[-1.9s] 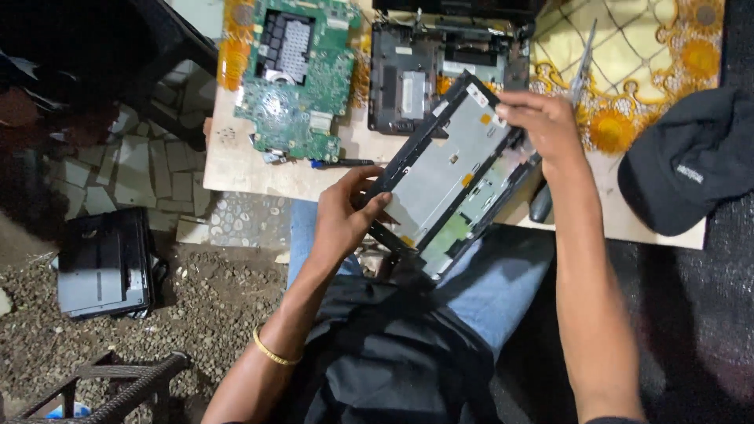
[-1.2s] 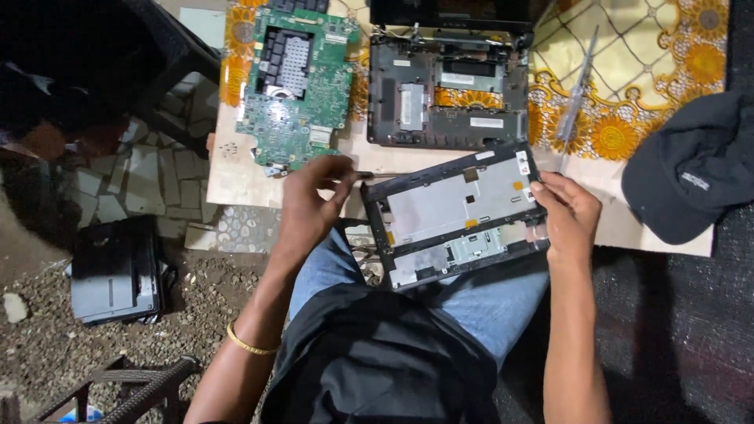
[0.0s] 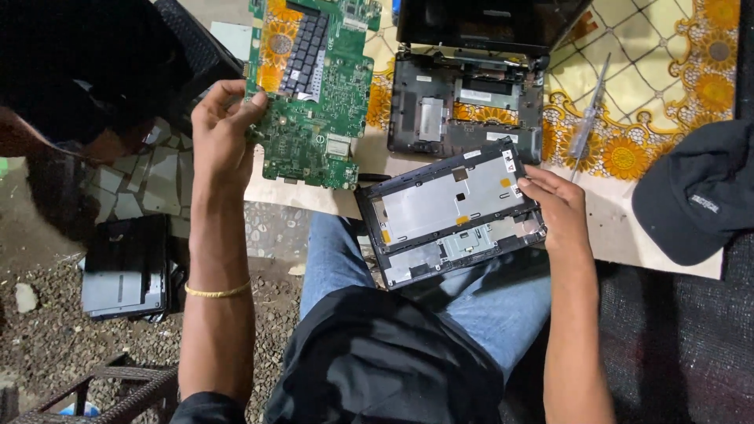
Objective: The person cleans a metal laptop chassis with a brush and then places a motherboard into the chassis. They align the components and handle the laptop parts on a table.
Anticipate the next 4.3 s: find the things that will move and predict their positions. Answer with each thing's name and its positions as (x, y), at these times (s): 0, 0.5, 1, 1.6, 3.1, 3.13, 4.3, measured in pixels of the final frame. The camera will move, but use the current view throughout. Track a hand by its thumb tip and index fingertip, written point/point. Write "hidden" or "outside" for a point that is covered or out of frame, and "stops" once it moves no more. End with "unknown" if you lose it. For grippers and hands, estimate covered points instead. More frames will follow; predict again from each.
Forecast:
green laptop motherboard: (312, 92) (433, 188) (440, 199) (439, 203) (434, 211) stops
black laptop palmrest frame: (452, 213) (446, 216) (433, 199) (437, 198) (432, 206) stops
left hand: (259, 96)/(254, 88) (351, 230)/(370, 197) (434, 244)/(436, 244) (442, 257)/(446, 252) (448, 267)/(452, 261) (449, 266)/(453, 260) (446, 266)/(449, 255)
right hand: (518, 183)/(525, 168) (511, 181)/(514, 177) (509, 183)/(503, 167) (504, 184)/(502, 168) (510, 201)/(499, 169) (511, 201)/(500, 169) (507, 186)/(499, 164)

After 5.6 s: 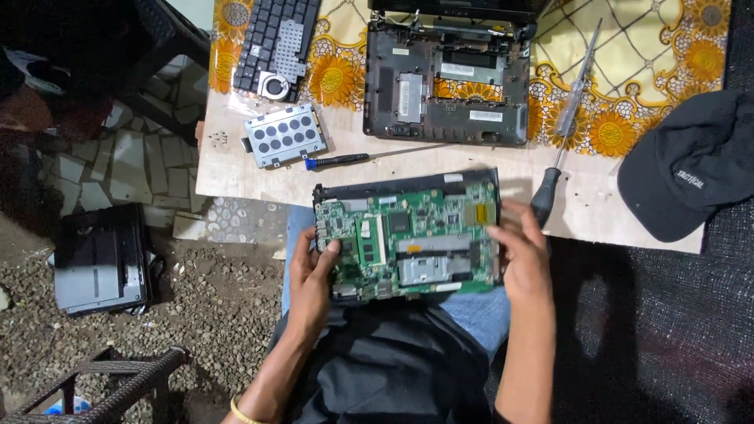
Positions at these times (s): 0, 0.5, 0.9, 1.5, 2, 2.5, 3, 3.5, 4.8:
green laptop motherboard: (406, 239) (408, 245) (408, 246) (403, 270) (403, 280) (423, 198) (432, 181) (428, 180) (430, 164)
black laptop palmrest frame: (408, 232) (411, 238) (411, 239) (406, 263) (407, 272) (427, 185) (436, 167) (432, 171) (432, 158)
silver metal plate with black edging: (416, 241) (418, 250) (418, 251) (411, 275) (411, 285) (430, 201) (437, 182) (435, 182) (438, 168)
left hand: (332, 242)/(327, 232) (329, 237)/(326, 222) (329, 238)/(326, 228) (333, 262)/(311, 200) (320, 254)/(310, 233) (338, 158)/(325, 143) (348, 145)/(339, 112) (354, 139)/(344, 119) (366, 138)/(349, 101)
right hand: (484, 224)/(497, 200) (485, 241)/(506, 219) (487, 235)/(511, 207) (493, 249)/(504, 224) (488, 256)/(498, 233) (520, 172)/(528, 151) (519, 160)/(526, 137) (507, 157)/(520, 138) (511, 156)/(528, 133)

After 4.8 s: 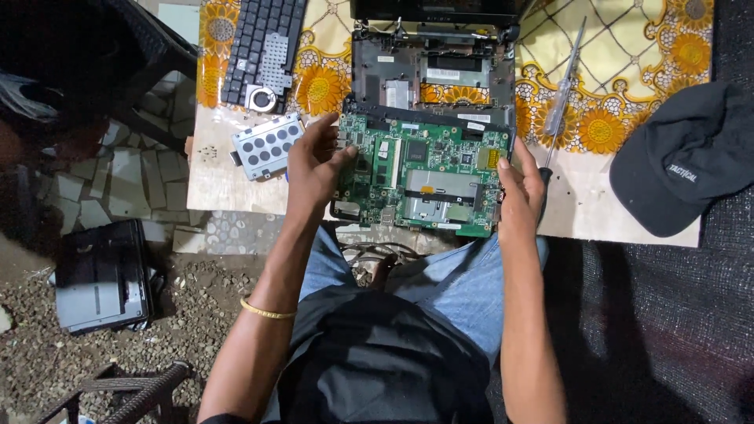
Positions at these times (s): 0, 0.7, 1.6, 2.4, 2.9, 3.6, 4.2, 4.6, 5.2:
green laptop motherboard: (421, 172) (423, 182) (410, 188) (411, 173) (361, 130) (337, 202) (392, 152) (418, 156) (416, 157)
black laptop palmrest frame: (423, 166) (426, 174) (414, 180) (419, 168) stops
silver metal plate with black edging: (429, 175) (430, 187) (418, 193) (422, 177) (406, 147) (370, 214) (555, 172) (601, 200) (585, 211)
left hand: (356, 149)/(337, 113) (348, 158)/(332, 124) (330, 168)/(317, 141) (329, 137)/(320, 115) (252, 143)/(239, 131) (234, 203)/(224, 184) (270, 145)/(263, 128) (338, 120)/(333, 101) (345, 116)/(335, 105)
right hand: (501, 161)/(517, 137) (490, 176)/(527, 139) (504, 182)/(506, 166) (499, 174)/(504, 153) (515, 160)/(516, 149) (452, 197)/(434, 202) (596, 215)/(580, 204) (652, 272)/(640, 252) (635, 278)/(626, 260)

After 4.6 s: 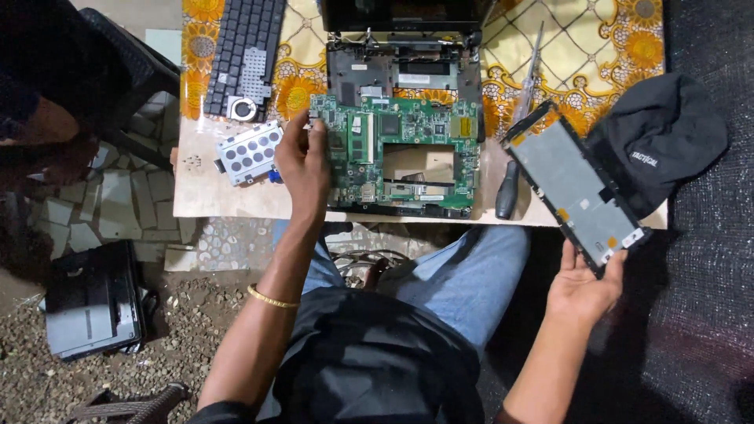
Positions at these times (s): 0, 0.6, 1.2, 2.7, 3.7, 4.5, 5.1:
green laptop motherboard: (395, 154) (393, 155) (393, 156) (342, 141) (256, 90) (153, 161) (124, 186)
black laptop palmrest frame: (398, 160) (398, 160) (398, 160) (358, 168) (351, 157) stops
silver metal plate with black edging: (573, 188) (559, 200) (554, 201) (417, 164) (360, 156) (354, 162) (356, 153)
left hand: (315, 123)/(311, 107) (323, 120)/(313, 110) (327, 120)/(312, 112) (246, 133)/(241, 119) (136, 121)/(132, 109) (58, 219)/(51, 212) (51, 253)/(47, 245)
right hand: (624, 253)/(613, 236) (609, 259)/(601, 244) (604, 260)/(595, 245) (508, 174)/(507, 168) (432, 148)/(430, 139) (425, 158)/(432, 135) (436, 149)/(442, 141)

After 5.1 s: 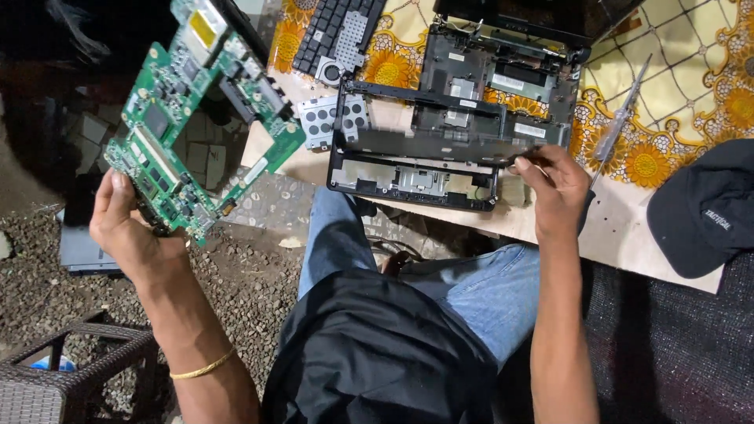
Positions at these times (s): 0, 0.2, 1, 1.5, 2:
silver metal plate with black edging: (434, 145) (429, 172) (424, 175) (447, 132) (447, 141)
right hand: (519, 161)/(528, 155) (520, 182)/(518, 167) (507, 189)/(520, 170) (519, 168)/(532, 140) (536, 149)/(539, 154)

